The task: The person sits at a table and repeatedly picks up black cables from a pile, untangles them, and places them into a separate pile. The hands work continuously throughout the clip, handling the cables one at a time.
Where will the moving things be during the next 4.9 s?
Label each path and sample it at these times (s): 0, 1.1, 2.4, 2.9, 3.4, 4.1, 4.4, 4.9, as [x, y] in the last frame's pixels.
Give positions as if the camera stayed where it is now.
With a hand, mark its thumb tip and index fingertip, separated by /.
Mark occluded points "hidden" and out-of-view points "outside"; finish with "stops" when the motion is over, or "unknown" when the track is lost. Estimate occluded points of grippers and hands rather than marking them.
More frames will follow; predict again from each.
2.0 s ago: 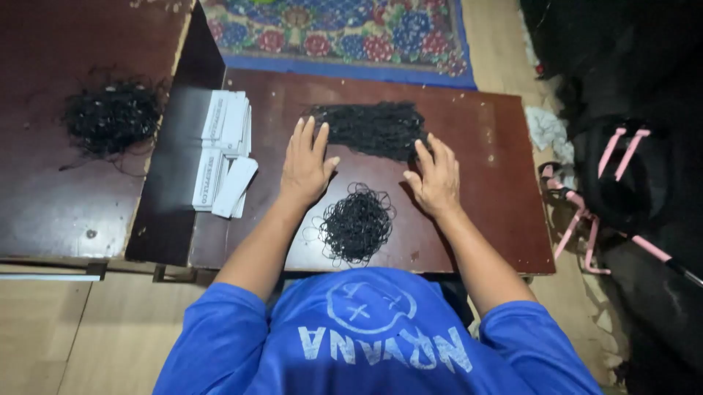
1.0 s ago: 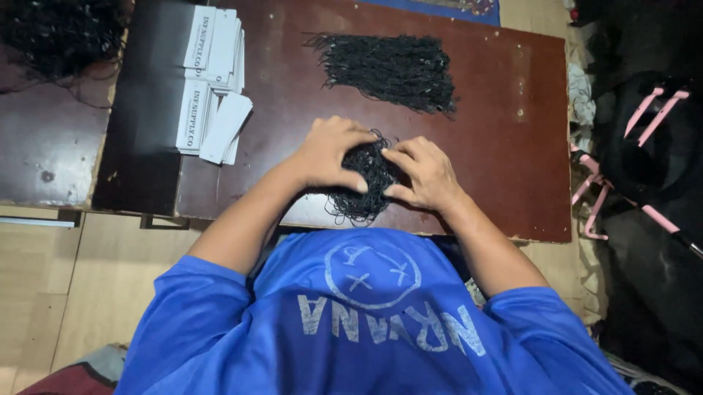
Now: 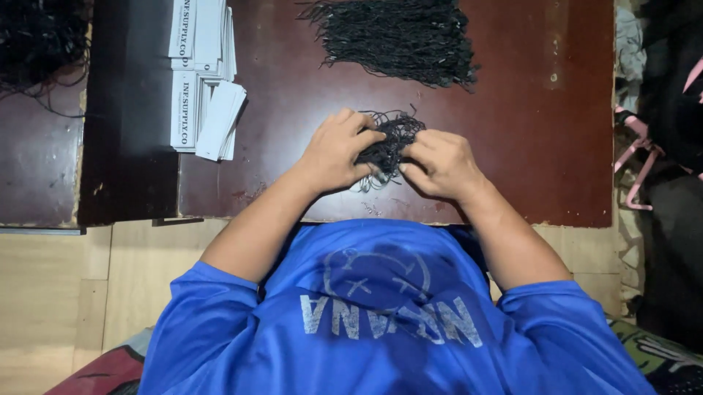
tangled bunch of black cables: [387, 143] [369, 169] stops
thin black cable: hidden [409, 141] [412, 103] [391, 90] [392, 89] [390, 92] [390, 92] [389, 79]
left hand: [377, 169]/[381, 138] [416, 162]/[416, 137] [371, 102]/[378, 107] [343, 84]/[335, 85] [343, 82]/[332, 84] [325, 86]/[326, 78] [326, 93]/[329, 86] [328, 91]/[331, 79]
right hand: [399, 162]/[405, 157] [413, 141]/[413, 142] [462, 106]/[459, 103] [443, 105]/[437, 90] [444, 104]/[438, 93] [455, 95]/[452, 89] [451, 106]/[445, 102] [446, 106]/[445, 89]

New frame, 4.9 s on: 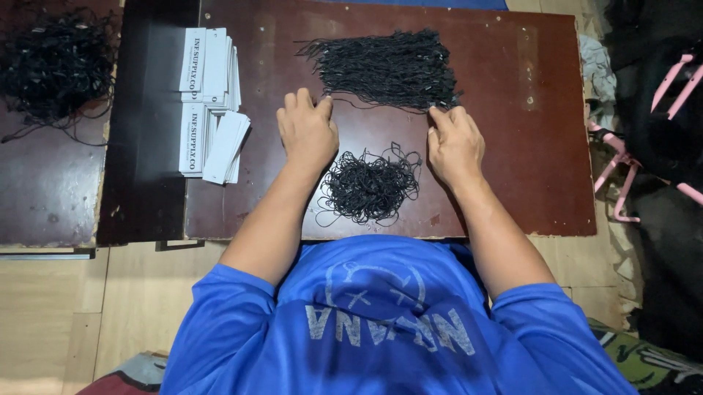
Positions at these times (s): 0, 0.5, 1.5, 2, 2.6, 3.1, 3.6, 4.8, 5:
thin black cable: hidden hidden [407, 160] [409, 156] [403, 160] [408, 145] [392, 119] [382, 122] [383, 124]
left hand: [325, 118]/[327, 108] [349, 127]/[356, 118] [370, 146]/[369, 144] [387, 179]/[387, 164] [405, 187]/[401, 184] [387, 167]/[384, 170] [345, 121]/[342, 125] [322, 123]/[321, 124] [323, 126]/[324, 123]
right hand: [433, 129]/[432, 114] [424, 133]/[415, 121] [420, 162]/[416, 155] [424, 141]/[425, 142] [406, 145]/[404, 149] [431, 131]/[427, 125] [440, 123]/[441, 121] [444, 128]/[436, 131] [443, 130]/[434, 133]

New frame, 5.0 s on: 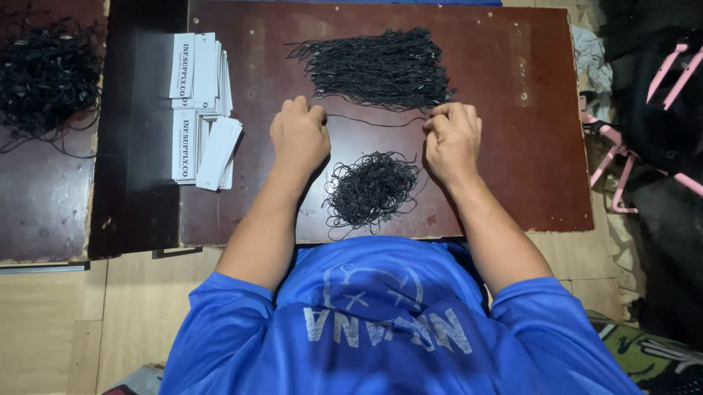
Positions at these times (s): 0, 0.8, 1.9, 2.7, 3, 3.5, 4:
tangled bunch of black cables: [371, 189] [371, 189] [370, 183] [364, 175] [368, 181] [371, 195] [376, 193]
thin black cable: hidden hidden hidden [397, 157] [406, 157] [396, 157] [409, 132]
left hand: [317, 127]/[318, 124] [339, 130]/[340, 130] [365, 154]/[376, 147] [381, 152]/[369, 129] [393, 179]/[390, 162] [402, 185]/[399, 175] [378, 161]/[385, 164]
right hand: [437, 128]/[429, 131] [423, 129]/[420, 126] [409, 161]/[409, 158] [405, 171]/[414, 168] [417, 142]/[422, 147] [399, 151]/[398, 155] [447, 119]/[444, 116]

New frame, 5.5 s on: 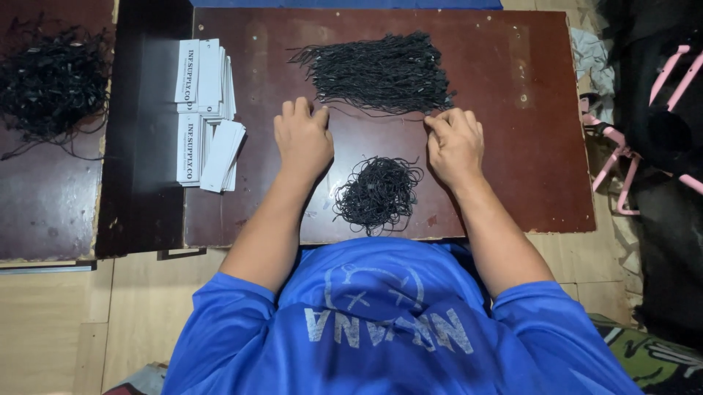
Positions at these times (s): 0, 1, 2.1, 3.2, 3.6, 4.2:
tangled bunch of black cables: [377, 193] [377, 193] [366, 169] [369, 195] stops
thin black cable: hidden hidden [393, 164] [402, 147] [399, 146] [401, 152]
left hand: [320, 128]/[326, 115] [386, 176]/[379, 167] [357, 150]/[363, 141] [384, 170]/[383, 168] [390, 158]/[387, 135] [389, 157]/[388, 161]
right hand: [436, 130]/[427, 125] [415, 141]/[410, 140] [389, 172]/[402, 174] [424, 135]/[418, 133] [412, 145]/[410, 143] [419, 135]/[413, 137]

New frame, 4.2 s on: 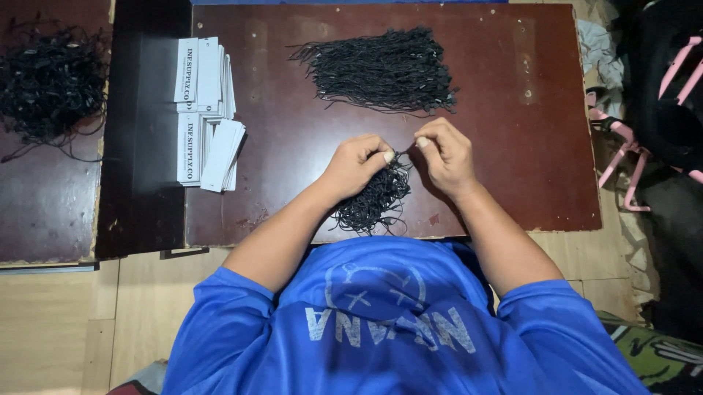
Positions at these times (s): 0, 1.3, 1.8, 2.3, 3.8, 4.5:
thin black cable: [404, 150] [398, 143] [396, 144] [401, 142] [386, 114] [382, 121]
left hand: [391, 155]/[391, 159] [380, 146]/[381, 150] [389, 157]/[388, 155] [385, 157]/[378, 159] [333, 116]/[326, 116] [330, 120]/[325, 120]
right hand: [423, 133]/[416, 135] [414, 143]/[416, 144] [406, 150]/[405, 151] [424, 136]/[422, 136] [442, 120]/[442, 116] [435, 126]/[434, 123]

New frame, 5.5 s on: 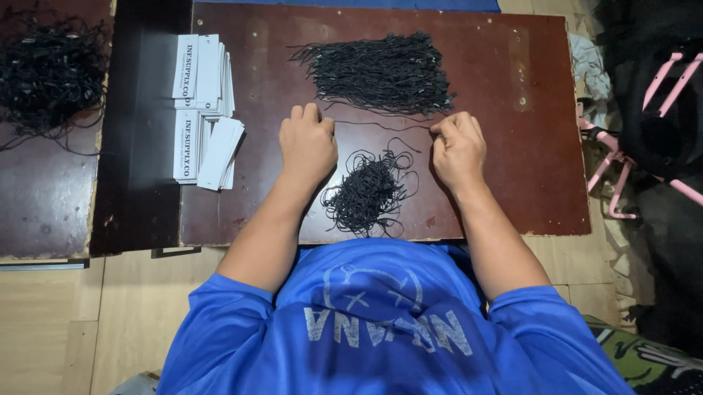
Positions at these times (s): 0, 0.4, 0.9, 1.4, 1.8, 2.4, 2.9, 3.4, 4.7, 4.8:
thin black cable: hidden hidden hidden hidden hidden hidden [390, 154] [391, 152] [380, 119] [379, 121]
left hand: [325, 133]/[327, 136] [325, 134]/[329, 130] [343, 129]/[347, 112] [368, 146]/[366, 143] [374, 157]/[364, 155] [371, 148]/[362, 146] [382, 159]/[387, 149] [388, 167]/[395, 145] [330, 115]/[325, 116] [332, 118]/[324, 119]
right hand: [444, 133]/[433, 133] [442, 133]/[433, 132] [433, 133]/[428, 128] [420, 138]/[412, 131] [422, 137]/[415, 131] [420, 139]/[411, 135] [384, 171]/[392, 166] [390, 160]/[395, 159] [426, 129]/[433, 128] [426, 131]/[433, 130]

